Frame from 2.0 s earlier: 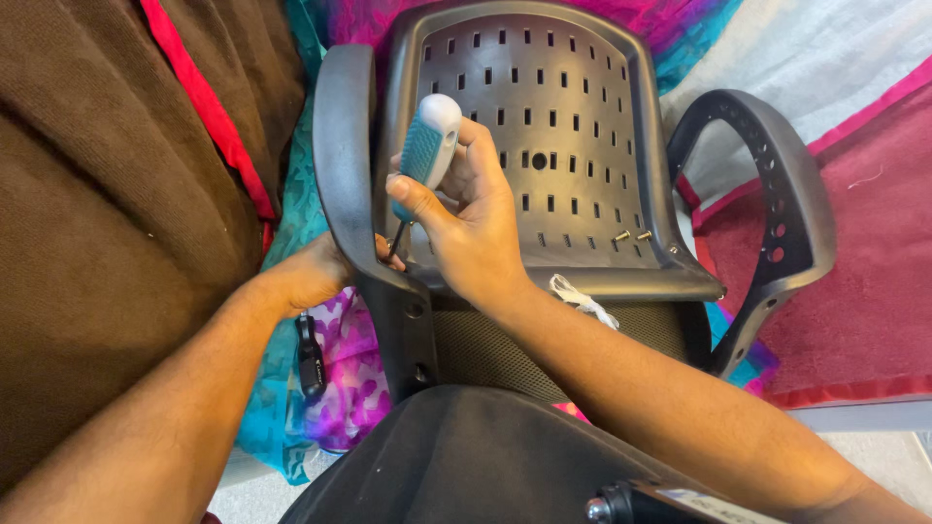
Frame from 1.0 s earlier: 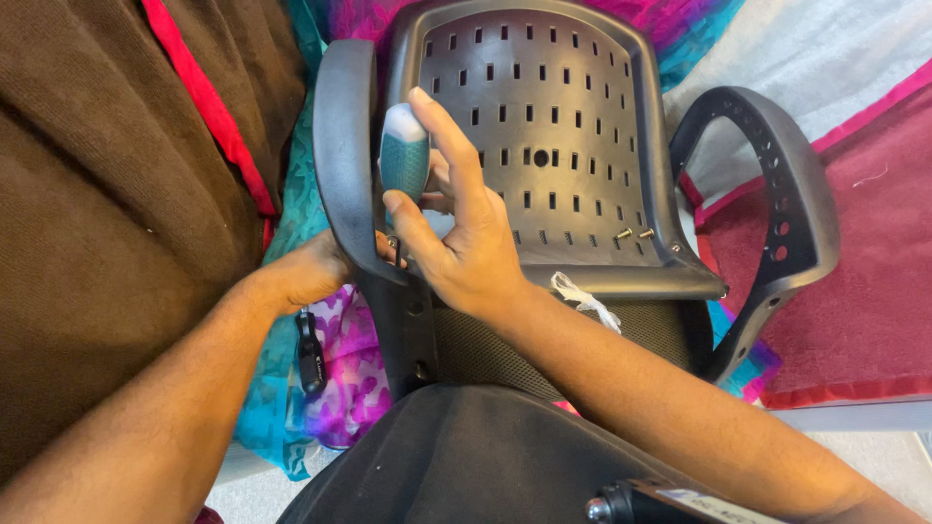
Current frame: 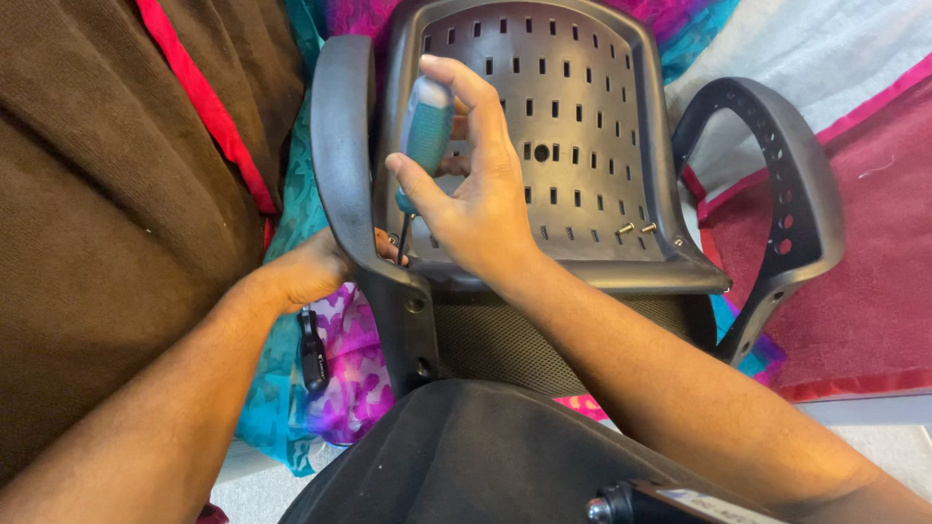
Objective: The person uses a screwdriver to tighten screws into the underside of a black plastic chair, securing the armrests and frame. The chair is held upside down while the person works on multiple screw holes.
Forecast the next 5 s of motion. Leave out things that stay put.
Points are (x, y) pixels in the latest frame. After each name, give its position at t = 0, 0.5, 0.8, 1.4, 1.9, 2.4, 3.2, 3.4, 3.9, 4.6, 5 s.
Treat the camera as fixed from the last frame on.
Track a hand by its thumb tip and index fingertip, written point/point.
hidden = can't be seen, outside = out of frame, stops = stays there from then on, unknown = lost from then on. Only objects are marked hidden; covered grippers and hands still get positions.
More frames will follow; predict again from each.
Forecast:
teal and white screwdriver: (421, 148) (411, 148) (417, 146) (411, 148) (414, 152) (418, 152) (419, 147) (419, 151) (398, 144) (406, 144) (408, 147)
right hand: (392, 165)/(429, 71) (391, 159)/(403, 67) (401, 156)/(428, 60) (383, 163)/(410, 73) (398, 141)/(405, 74) (392, 160)/(420, 84) (404, 152)/(424, 69) (393, 172)/(417, 88) (388, 162)/(388, 63) (392, 159)/(408, 82) (406, 157)/(407, 76)

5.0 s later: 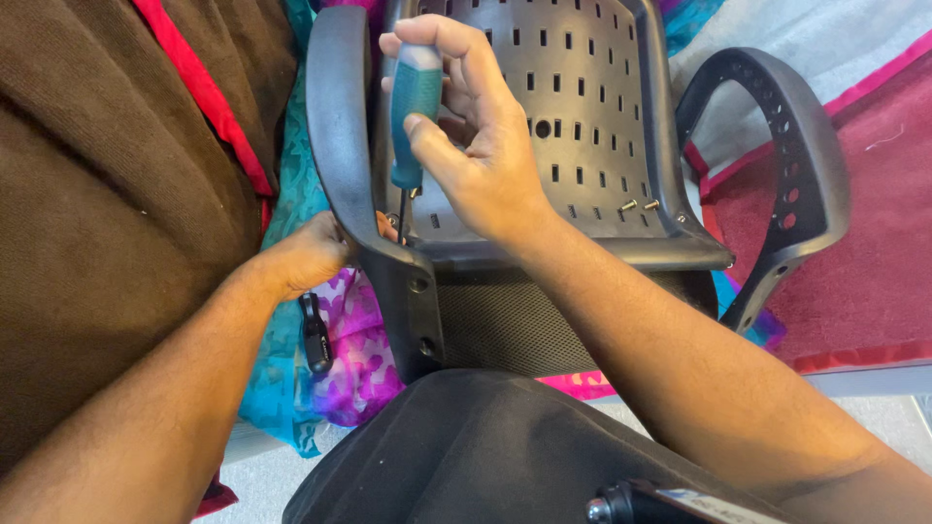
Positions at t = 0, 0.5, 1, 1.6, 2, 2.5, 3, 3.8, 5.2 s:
teal and white screwdriver: (412, 119) (420, 117) (423, 115) (400, 131) (414, 116) (423, 117) (518, 87) (554, 200) (551, 203)
left hand: (383, 247)/(396, 243) (385, 239)/(395, 241) (384, 250)/(396, 242) (380, 248)/(396, 242) (379, 241)/(397, 239) (385, 248)/(397, 234) (385, 246)/(393, 201) (389, 265)/(402, 251) (392, 262)/(408, 250)
right hand: (410, 131)/(410, 41) (392, 137)/(421, 41) (413, 121)/(417, 36) (378, 162)/(385, 61) (400, 130)/(416, 34) (410, 113)/(419, 28) (563, 55)/(609, 11) (564, 138)/(572, 127) (554, 141)/(560, 128)

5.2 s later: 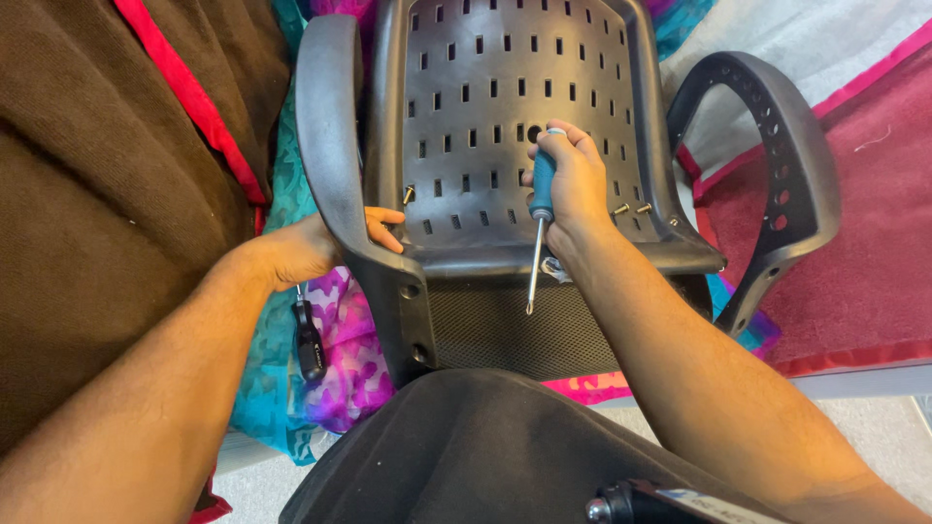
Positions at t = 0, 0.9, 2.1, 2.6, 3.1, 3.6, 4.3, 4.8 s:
left hand: (382, 265)/(398, 252) (381, 265)/(399, 254) (384, 264)/(396, 254) (380, 257)/(396, 251) (381, 260)/(401, 244) (380, 259)/(402, 247) (379, 262)/(395, 249) (369, 224)/(386, 211)
right hand: (542, 138)/(548, 124) (543, 136)/(548, 124) (541, 134)/(545, 122) (541, 136)/(544, 124) (540, 136)/(543, 125) (541, 136)/(545, 125) (539, 134)/(543, 122) (525, 136)/(518, 140)

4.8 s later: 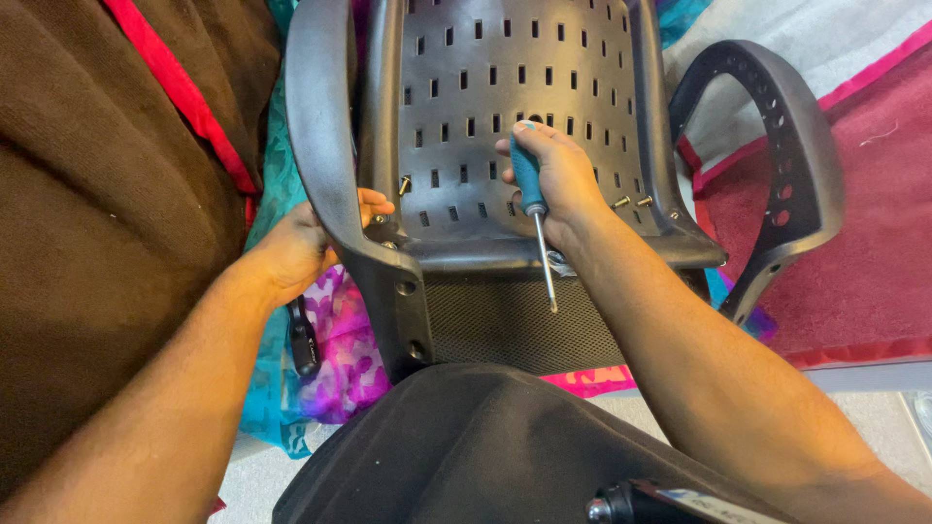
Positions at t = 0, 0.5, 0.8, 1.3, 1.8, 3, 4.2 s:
teal and white screwdriver: (532, 198) (387, 191) (347, 190) (262, 245) (326, 313) (328, 309) (332, 306)
left hand: (364, 221)/(381, 207) (361, 105)/(342, 127) (313, 76)/(345, 102) (220, 152)/(270, 186) (352, 264)/(340, 239) (356, 260)/(346, 239) (359, 261)/(337, 239)
right hand: (521, 129)/(514, 133) (367, 151)/(394, 90) (396, 170)/(383, 143) (392, 250)/(395, 231) (381, 258)/(383, 236) (388, 253)/(399, 232) (392, 249)/(388, 235)

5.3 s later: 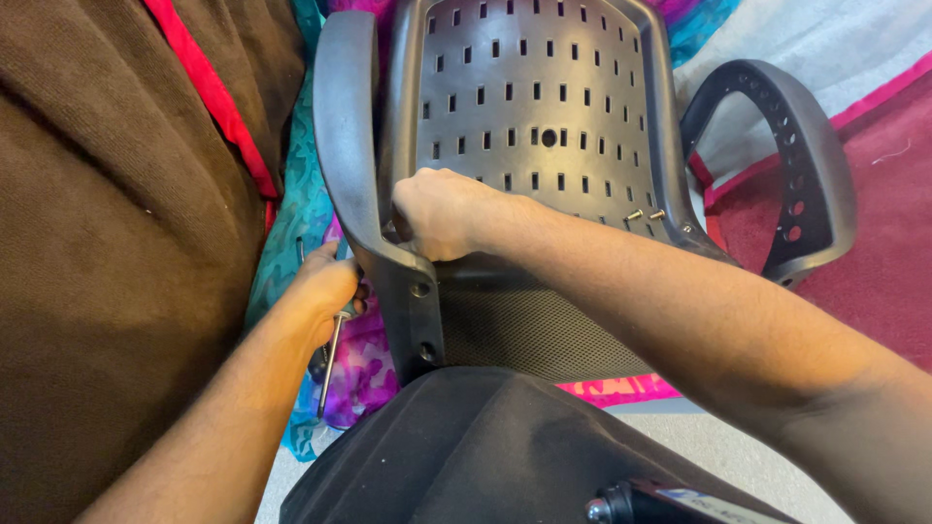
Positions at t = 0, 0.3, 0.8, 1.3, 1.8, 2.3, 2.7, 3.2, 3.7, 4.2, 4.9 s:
teal and white screwdriver: (344, 306) (342, 307) (344, 305) (340, 292) (355, 259) (376, 143) (383, 155) (385, 170) stops
black plastic chair: (549, 140) (545, 136) (552, 141) (557, 146) (564, 142) (595, 132) (586, 133) (575, 138) stops
left hand: (370, 262)/(370, 251) (368, 260)/(369, 255) (373, 259)/(372, 257) (382, 248)/(384, 254) (400, 221)/(381, 212) (410, 149)/(380, 136) (416, 159)/(386, 145) (416, 171)/(387, 162) stops
right hand: (410, 249)/(407, 231) (400, 249)/(415, 228) (417, 248)/(421, 233) (421, 253)/(431, 234) (427, 283)/(427, 270) (429, 283)/(432, 264) (431, 278)/(429, 263) (434, 274)/(440, 268) (429, 273)/(438, 264) (440, 275)/(443, 262) (512, 173)/(506, 183)

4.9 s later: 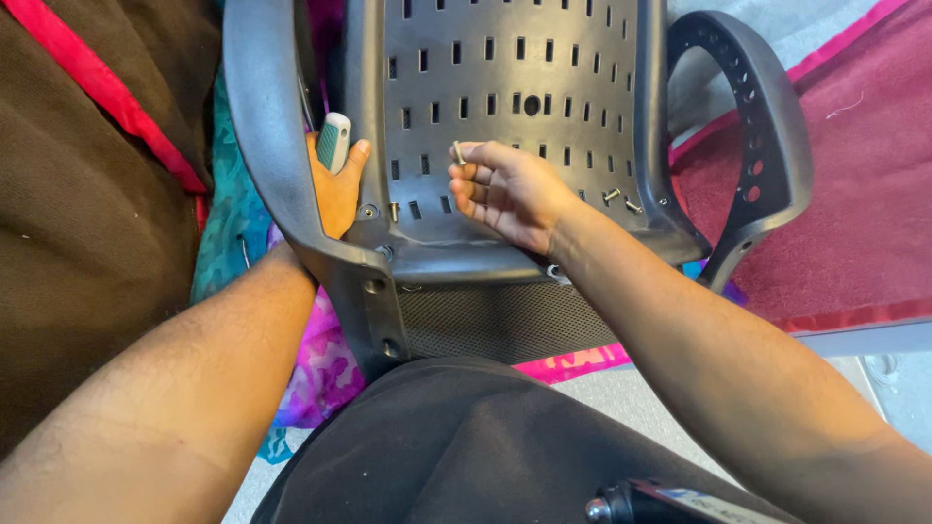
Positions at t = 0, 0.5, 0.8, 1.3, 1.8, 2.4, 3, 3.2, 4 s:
teal and white screwdriver: (333, 146) (335, 146) (334, 146) (332, 140) (336, 137) (137, 159) (513, 112) (508, 134) (498, 100)
black plastic chair: (532, 106) (530, 110) (526, 109) (523, 104) (531, 100) (547, 87) stops
metal screw: (612, 195) (612, 195) (612, 195) (612, 195) (655, 170) (712, 136) hidden hidden hidden
metal screw: (633, 207) (633, 207) (633, 207) (633, 207) hidden hidden (686, 156) hidden hidden
left hand: (367, 147)/(334, 139) (369, 147)/(335, 138) (369, 147)/(337, 140) (366, 142)/(334, 135) (369, 142)/(338, 141) (176, 79)/(173, 78) (540, 143)/(504, 110) (532, 163)/(497, 117) (527, 132)/(484, 112)
right hand: (467, 148)/(462, 159) (400, 220)/(399, 202) (397, 213)/(407, 207) (610, 121)/(616, 147) (604, 186)/(637, 191) (662, 136)/(661, 151) (628, 173)/(645, 159) (625, 171)/(656, 145) (639, 168)/(635, 158)

